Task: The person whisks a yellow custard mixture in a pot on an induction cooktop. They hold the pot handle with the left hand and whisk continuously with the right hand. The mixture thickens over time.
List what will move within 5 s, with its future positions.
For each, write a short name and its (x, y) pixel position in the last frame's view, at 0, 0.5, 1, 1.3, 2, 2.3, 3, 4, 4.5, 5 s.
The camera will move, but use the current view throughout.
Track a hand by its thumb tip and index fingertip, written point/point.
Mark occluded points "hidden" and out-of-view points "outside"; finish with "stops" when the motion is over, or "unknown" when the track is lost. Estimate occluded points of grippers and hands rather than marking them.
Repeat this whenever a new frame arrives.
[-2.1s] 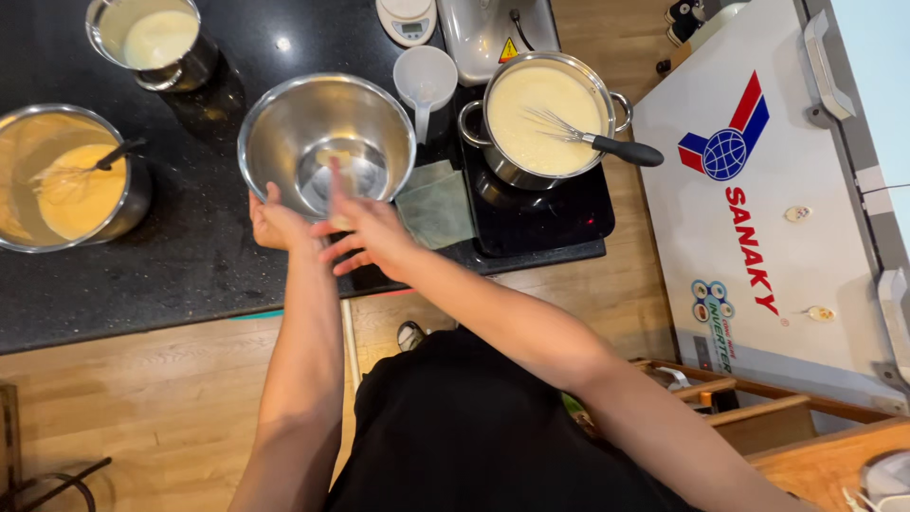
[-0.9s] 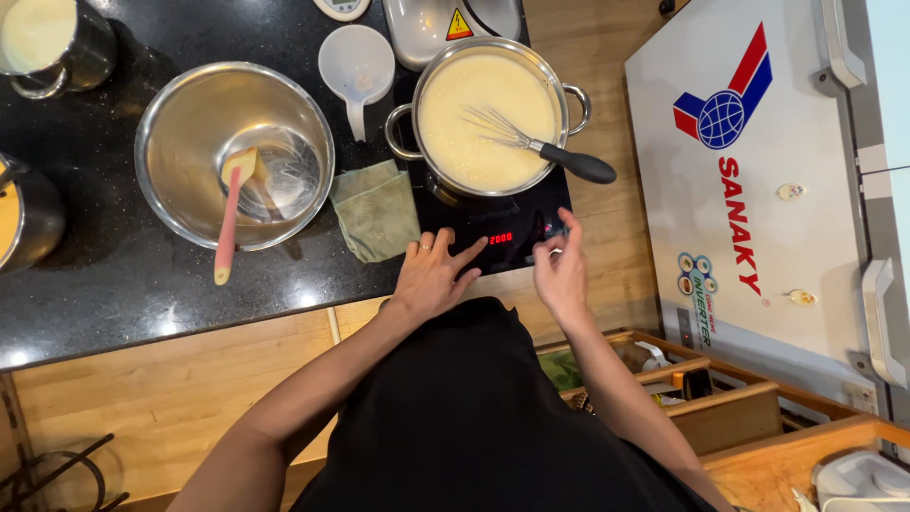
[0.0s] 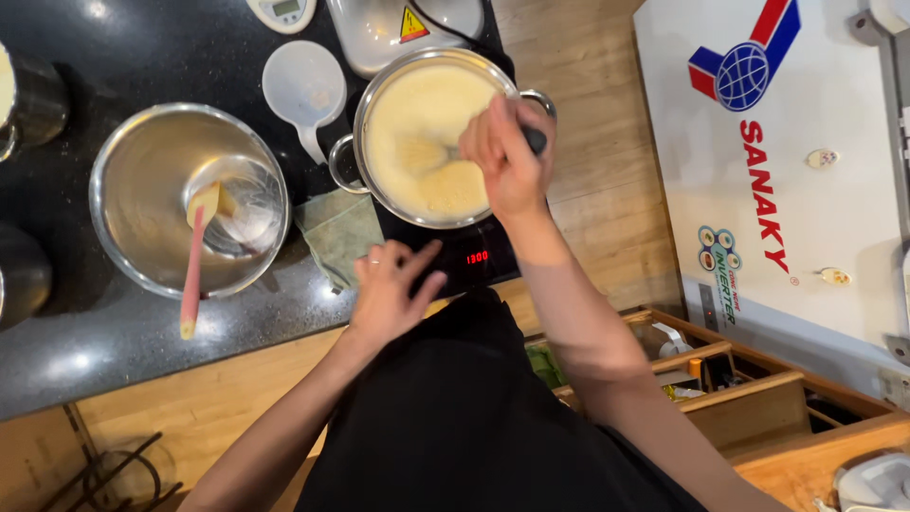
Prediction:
wire whisk with black handle: (464, 151) (503, 153) (460, 136) (463, 145) (514, 160) (509, 156) (465, 139) (502, 133) (503, 152) (488, 169)
left hand: (441, 277)/(437, 241) (330, 154)/(355, 181) (336, 160)/(339, 193) (345, 169)/(350, 194) stops
right hand: (497, 99)/(501, 157) (522, 78)/(547, 126) (489, 89)/(508, 136) (489, 89)/(514, 131) (544, 83)/(564, 129) (523, 76)/(545, 134) (489, 96)/(511, 145) (534, 64)/(560, 118) (523, 86)/(548, 125) (504, 109)/(533, 149)

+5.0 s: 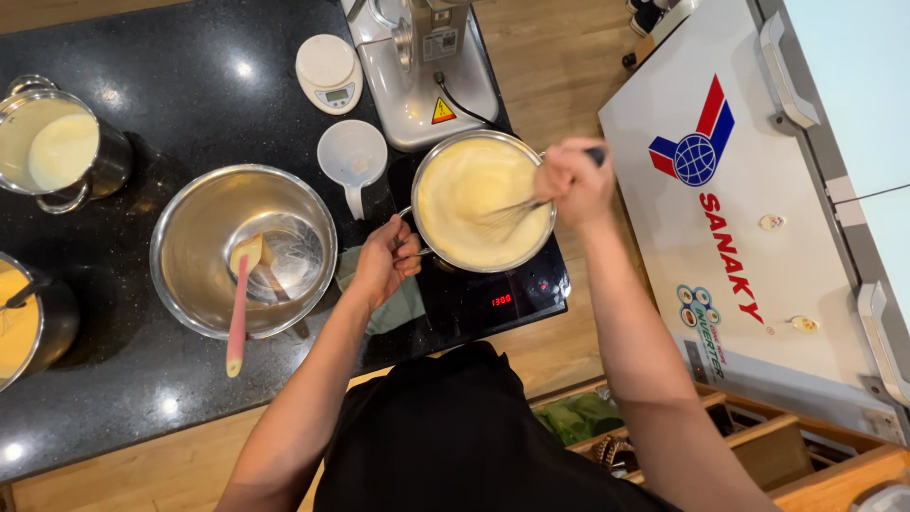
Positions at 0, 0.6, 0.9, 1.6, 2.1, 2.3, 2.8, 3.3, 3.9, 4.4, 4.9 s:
wire whisk with black handle: (533, 202) (532, 199) (516, 196) (546, 173) (553, 185) (527, 201) (513, 188) (523, 162) (522, 183) (518, 173) (524, 164)
right hand: (546, 156)/(567, 187) (549, 145)/(570, 176) (538, 142)/(547, 160) (561, 136)/(570, 171) (559, 132)/(579, 164) (532, 155)/(562, 180) (531, 152)/(545, 187) (536, 130)/(553, 161) (524, 143)/(554, 162) (527, 139)/(550, 163) (535, 131)/(551, 157)

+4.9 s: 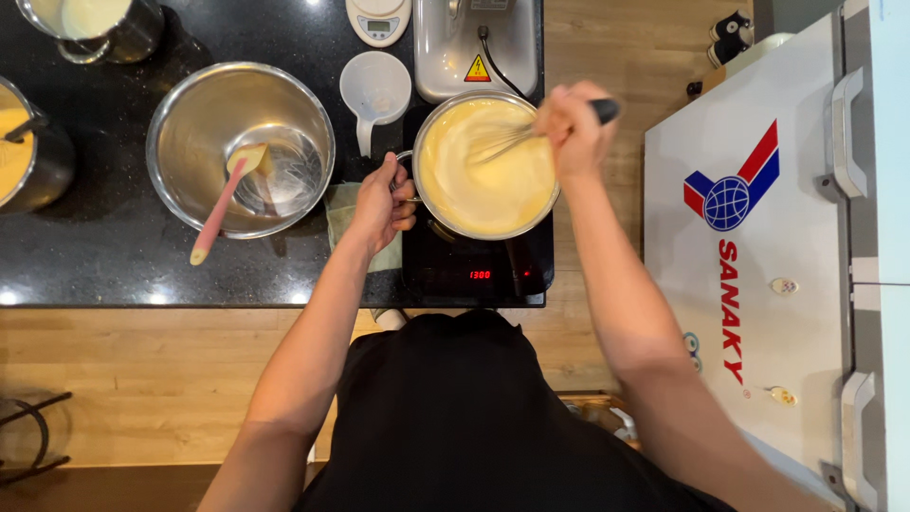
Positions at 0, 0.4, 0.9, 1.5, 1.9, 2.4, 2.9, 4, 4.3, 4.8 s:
wire whisk with black handle: (533, 131) (550, 153) (530, 157) (554, 151) (545, 126) (561, 136) (550, 154) (536, 158) (542, 159) (527, 150)
right hand: (554, 99)/(562, 131) (558, 94)/(583, 123) (545, 102)/(568, 137) (570, 85)/(597, 95) (571, 83)/(575, 126) (582, 78)/(585, 119) (561, 86)/(590, 93) (545, 104)/(571, 136) (554, 96)/(577, 129) (547, 107)/(560, 147)

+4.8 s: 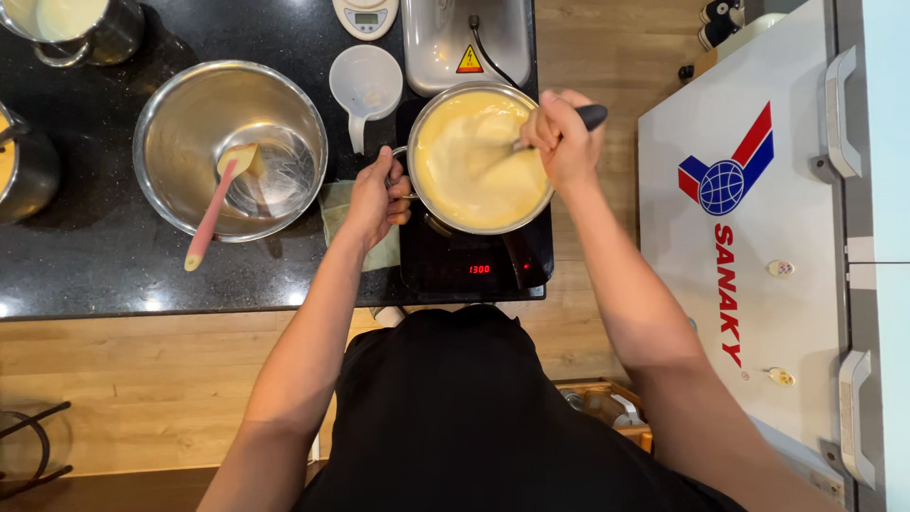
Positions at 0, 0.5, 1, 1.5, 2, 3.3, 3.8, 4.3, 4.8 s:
wire whisk with black handle: (523, 142) (549, 123) (553, 140) (530, 156) (528, 131) (547, 151) (521, 146) (548, 125) (552, 144)
right hand: (543, 97)/(557, 138) (575, 83)/(583, 115) (568, 79)/(582, 95) (539, 104)/(566, 134) (545, 102)/(553, 137) (552, 86)/(571, 115) (538, 102)/(556, 143) (578, 65)/(580, 100) (567, 65)/(594, 76)

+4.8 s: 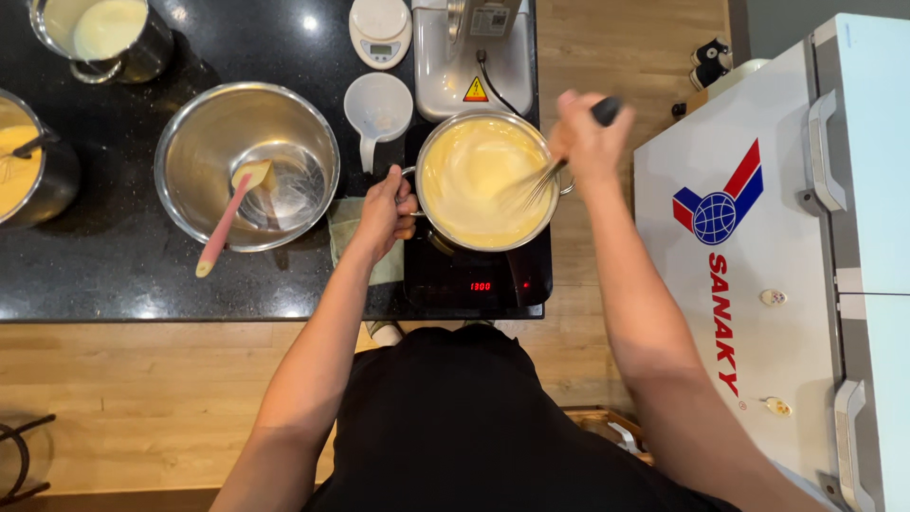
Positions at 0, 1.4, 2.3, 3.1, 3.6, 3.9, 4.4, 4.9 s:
wire whisk with black handle: (555, 165) (523, 176) (522, 166) (531, 125) (545, 139) (547, 136) (514, 147) (527, 103)
left hand: (396, 163)/(400, 195) (396, 162)/(401, 194) (396, 163)/(400, 196) (365, 259)/(387, 277) (421, 247)/(434, 249) (410, 239)/(425, 248) (441, 248)/(448, 256) (486, 279)/(490, 263)
right hand: (569, 93)/(594, 104) (540, 126)/(555, 164) (531, 111)/(552, 150) (542, 79)/(557, 114) (542, 69)/(564, 89) (541, 71)/(563, 68) (502, 103)/(536, 121) (504, 54)/(535, 66)

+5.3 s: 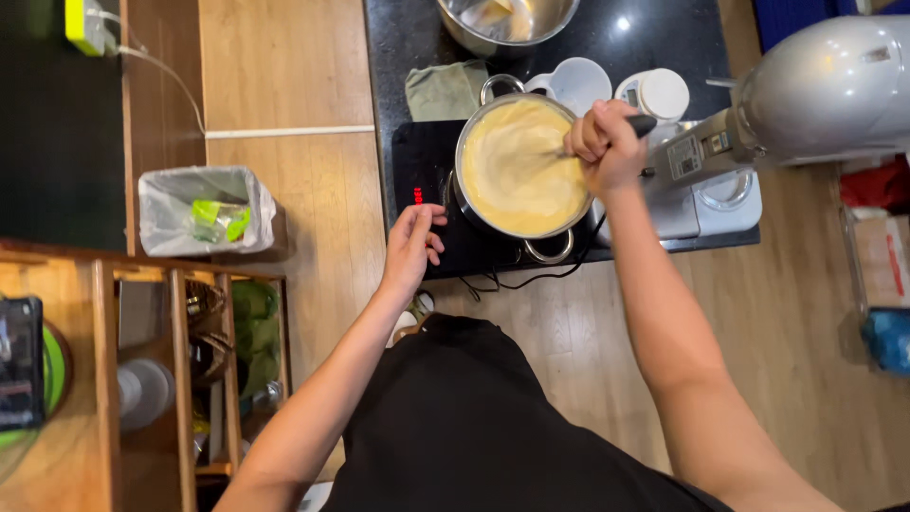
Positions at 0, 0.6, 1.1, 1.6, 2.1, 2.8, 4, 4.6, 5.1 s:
wire whisk with black handle: (566, 151) (558, 133) (570, 143) (586, 108) (599, 121) (558, 132) (556, 141) (563, 147) (568, 124)
left hand: (426, 209)/(442, 211) (428, 244)/(444, 250) (438, 224)/(455, 226) (440, 223)/(452, 226) (444, 228)/(454, 225) (441, 221)/(461, 218) (433, 244)/(447, 245) stops
right hand: (595, 105)/(604, 150) (586, 79)/(588, 101) (560, 104)/(589, 139) (587, 72)/(606, 96) (588, 75)/(616, 95) (562, 95)/(578, 116) (546, 106)/(573, 127) (555, 112)/(586, 129) (568, 95)/(587, 113)

